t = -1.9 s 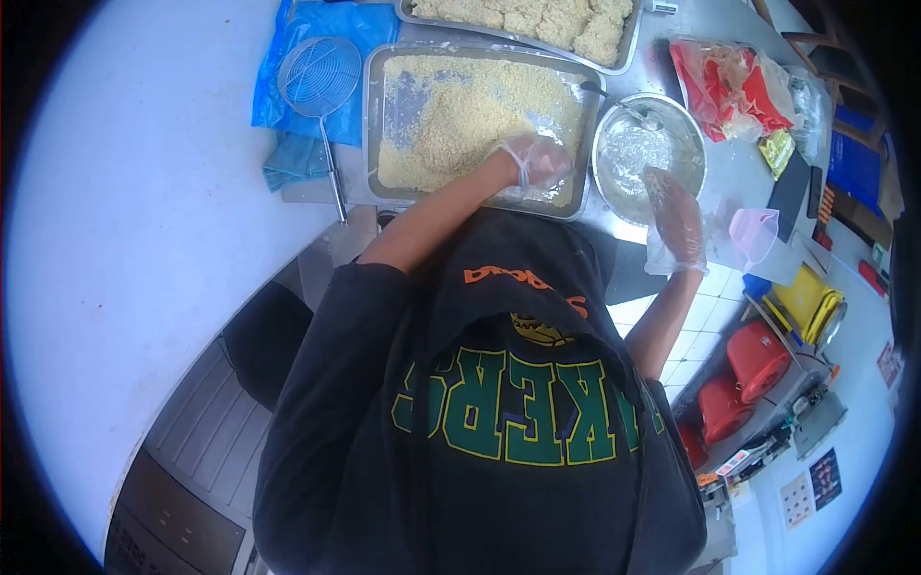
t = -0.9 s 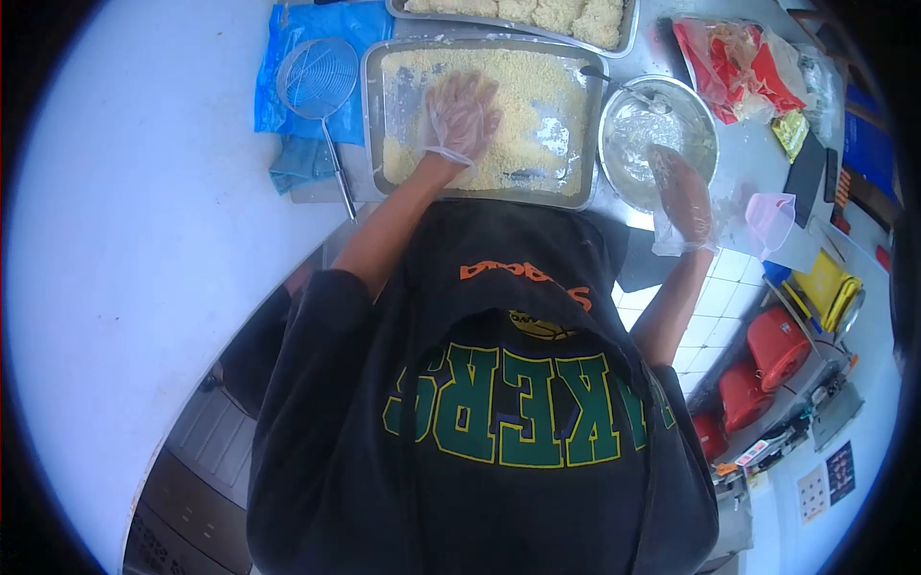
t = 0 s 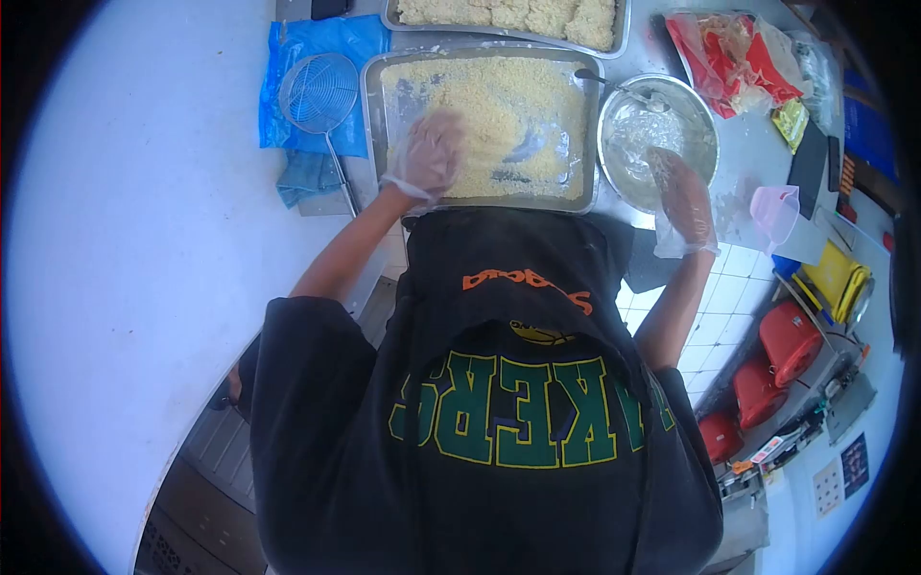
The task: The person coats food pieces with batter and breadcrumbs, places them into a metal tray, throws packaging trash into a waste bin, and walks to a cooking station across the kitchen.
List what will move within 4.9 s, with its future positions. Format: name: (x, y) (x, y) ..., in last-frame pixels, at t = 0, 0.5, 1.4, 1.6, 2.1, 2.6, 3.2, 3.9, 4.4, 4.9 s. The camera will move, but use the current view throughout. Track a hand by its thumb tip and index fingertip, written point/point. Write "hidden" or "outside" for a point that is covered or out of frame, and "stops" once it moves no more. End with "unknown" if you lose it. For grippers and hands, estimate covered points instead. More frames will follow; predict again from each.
left hand: (462, 158)/(469, 137) (494, 97)/(476, 63) (432, 59)/(429, 60) outside outside outside (510, 117)/(496, 79) (585, 116)/(586, 85) (516, 152)/(520, 143) (462, 172)/(474, 160)
right hand: (665, 180)/(659, 154) (655, 173)/(654, 155) (655, 175)/(651, 159) (657, 172)/(653, 155) (655, 160)/(652, 148) (657, 167)/(653, 148) (657, 173)/(649, 142) (650, 169)/(650, 153) (656, 173)/(647, 150) (657, 180)/(651, 166)

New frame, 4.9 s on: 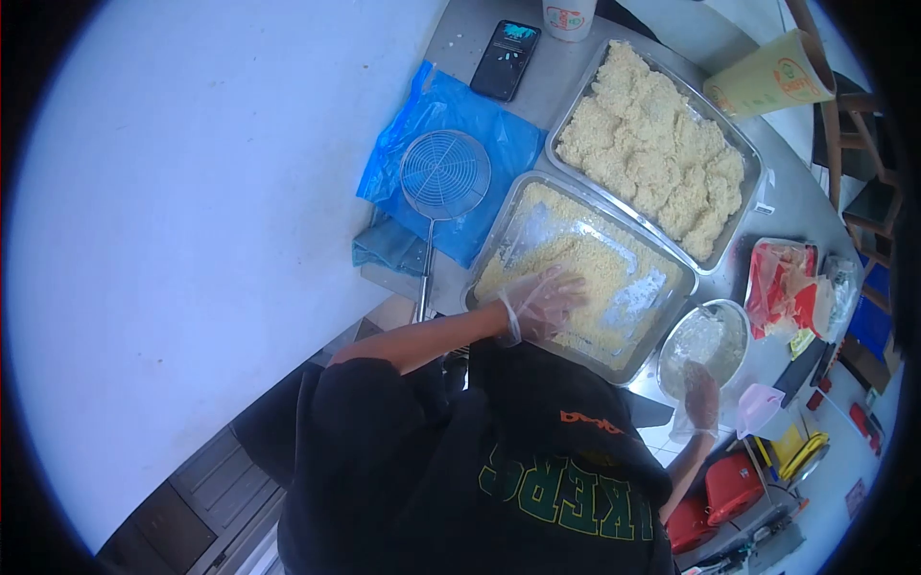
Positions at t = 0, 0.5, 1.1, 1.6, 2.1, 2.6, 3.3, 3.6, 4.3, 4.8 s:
left hand: (554, 330)/(565, 321) (554, 302)/(549, 260) (522, 300)/(515, 278) (555, 295)/(544, 260) (613, 308)/(613, 262) (596, 297)/(610, 260) (629, 298)/(640, 261) (643, 306)/(645, 287) (564, 345)/(591, 328) (632, 344)/(630, 336)
right hand: (689, 380)/(689, 366) (688, 378)/(688, 364) (687, 368)/(687, 355) (688, 364)/(686, 349) (690, 361)/(690, 347) (689, 366)/(687, 351) (690, 363)/(691, 348) (696, 371)/(696, 349) (690, 384)/(695, 365) (690, 390)/(701, 373)

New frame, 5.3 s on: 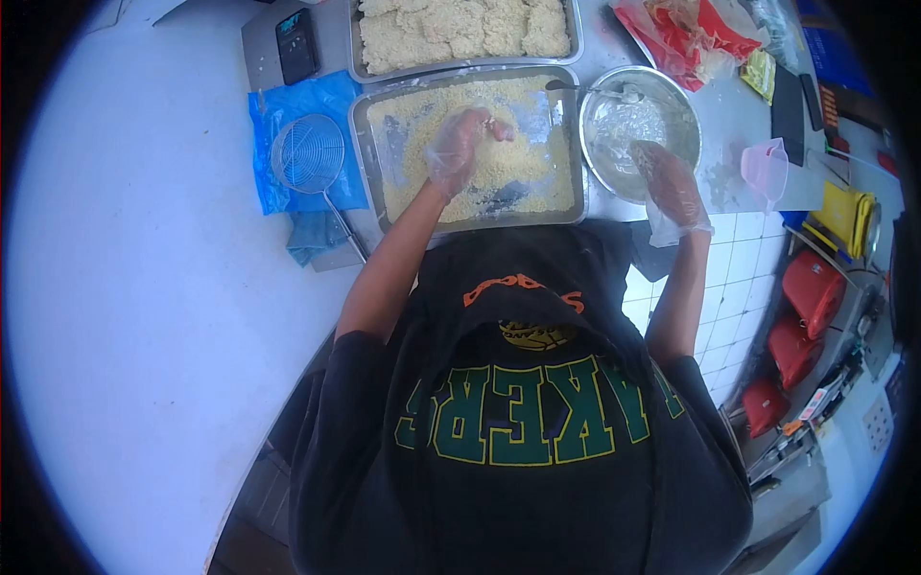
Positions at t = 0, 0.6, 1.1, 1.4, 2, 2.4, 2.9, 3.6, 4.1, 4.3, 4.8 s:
left hand: (483, 111)/(498, 128) (534, 148)/(528, 113) (563, 173)/(556, 168) (488, 134)/(486, 142) (475, 130)/(463, 101) (510, 122)/(506, 87) (485, 145)/(463, 130) (419, 180)/(422, 155) (551, 152)/(548, 128) (551, 136)/(546, 131) (393, 144)/(409, 153)
right hand: (644, 164)/(639, 145) (648, 163)/(645, 147) (654, 170)/(648, 151) (657, 171)/(650, 150) (651, 167)/(646, 149) (649, 162)/(644, 148) (649, 146)/(644, 130) (644, 155)/(636, 138) (645, 166)/(640, 141) (644, 165)/(639, 142) (637, 159)/(631, 140)

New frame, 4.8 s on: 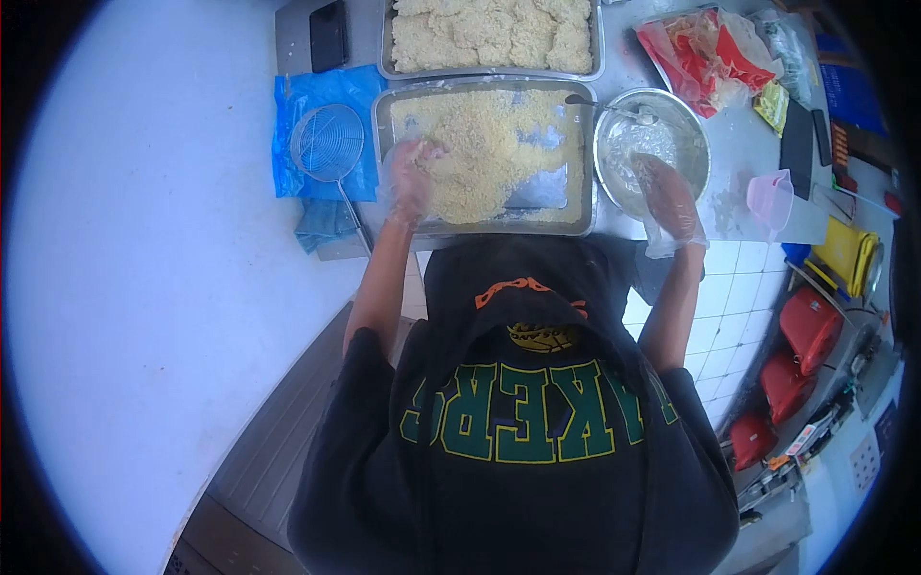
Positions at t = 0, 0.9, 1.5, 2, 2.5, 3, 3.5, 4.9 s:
breaded chicken piece: (463, 152) (463, 152) (463, 152) (466, 146) (468, 140) (480, 140) (464, 139) (474, 143)
left hand: (414, 139)/(428, 150) (554, 179)/(553, 141) (555, 150)/(547, 154) (442, 105)/(450, 115) (501, 135)/(488, 99) (527, 145)/(517, 103) (514, 173)/(513, 155) (452, 146)/(452, 145)

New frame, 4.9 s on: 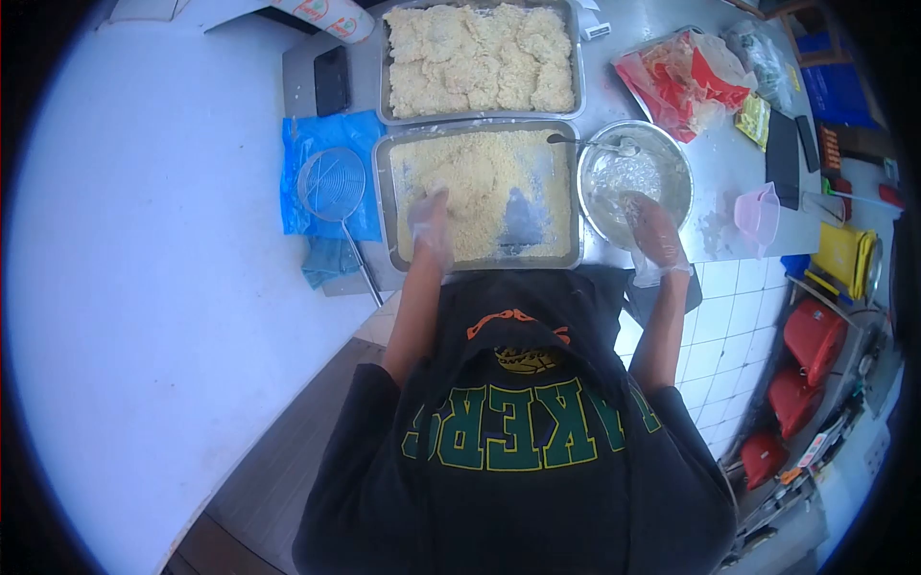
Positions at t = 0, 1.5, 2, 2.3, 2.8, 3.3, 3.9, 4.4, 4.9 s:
breaded chicken piece: (466, 184) (465, 31) (464, 35) (477, 31) stops
left hand: (445, 188)/(446, 187) (480, 9)/(483, 2) (492, 29)/(481, 9) (508, 157)/(494, 166) (538, 258)/(528, 248) (654, 295)/(637, 247) (685, 245)/(656, 217) (695, 236)/(662, 215) (700, 260)/(672, 220)
right hand: (638, 215)/(631, 198) (643, 217)/(641, 205) (641, 203)/(638, 191) (648, 199)/(648, 190) (674, 191)/(655, 175) (675, 204)/(653, 186) (677, 218)/(649, 197) (672, 247)/(639, 221) (691, 232)/(664, 206)

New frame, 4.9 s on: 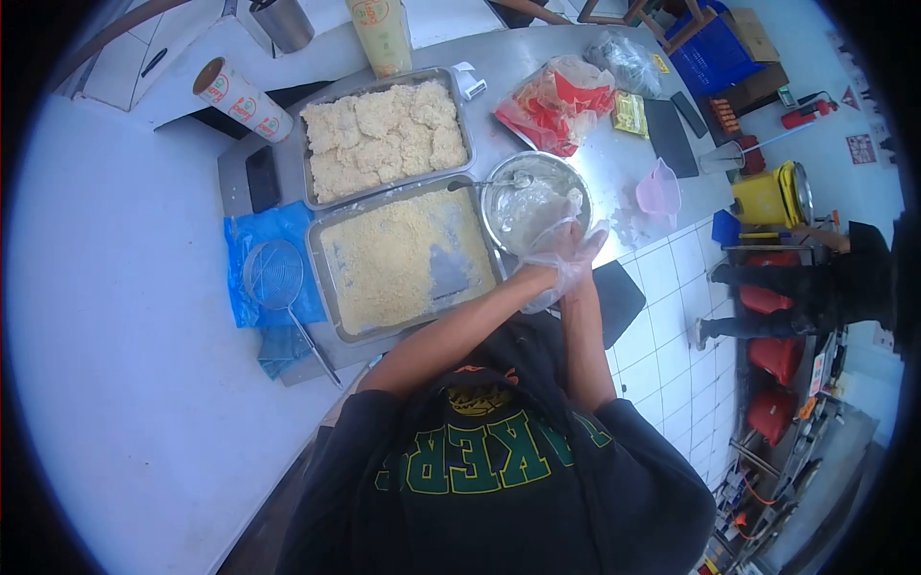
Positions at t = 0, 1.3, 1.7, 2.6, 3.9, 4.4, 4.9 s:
left hand: (601, 233)/(570, 216) (601, 265)/(570, 202) (580, 251)/(562, 216) (539, 246)/(532, 245) (529, 134)/(529, 141) (544, 86)/(534, 97) (529, 112)/(532, 114)
right hand: (592, 221)/(562, 211) (594, 238)/(561, 227) (594, 203)/(560, 198) (567, 209)/(531, 206) (599, 75)/(599, 58) (572, 123)/(562, 81) (572, 109)/(561, 93)

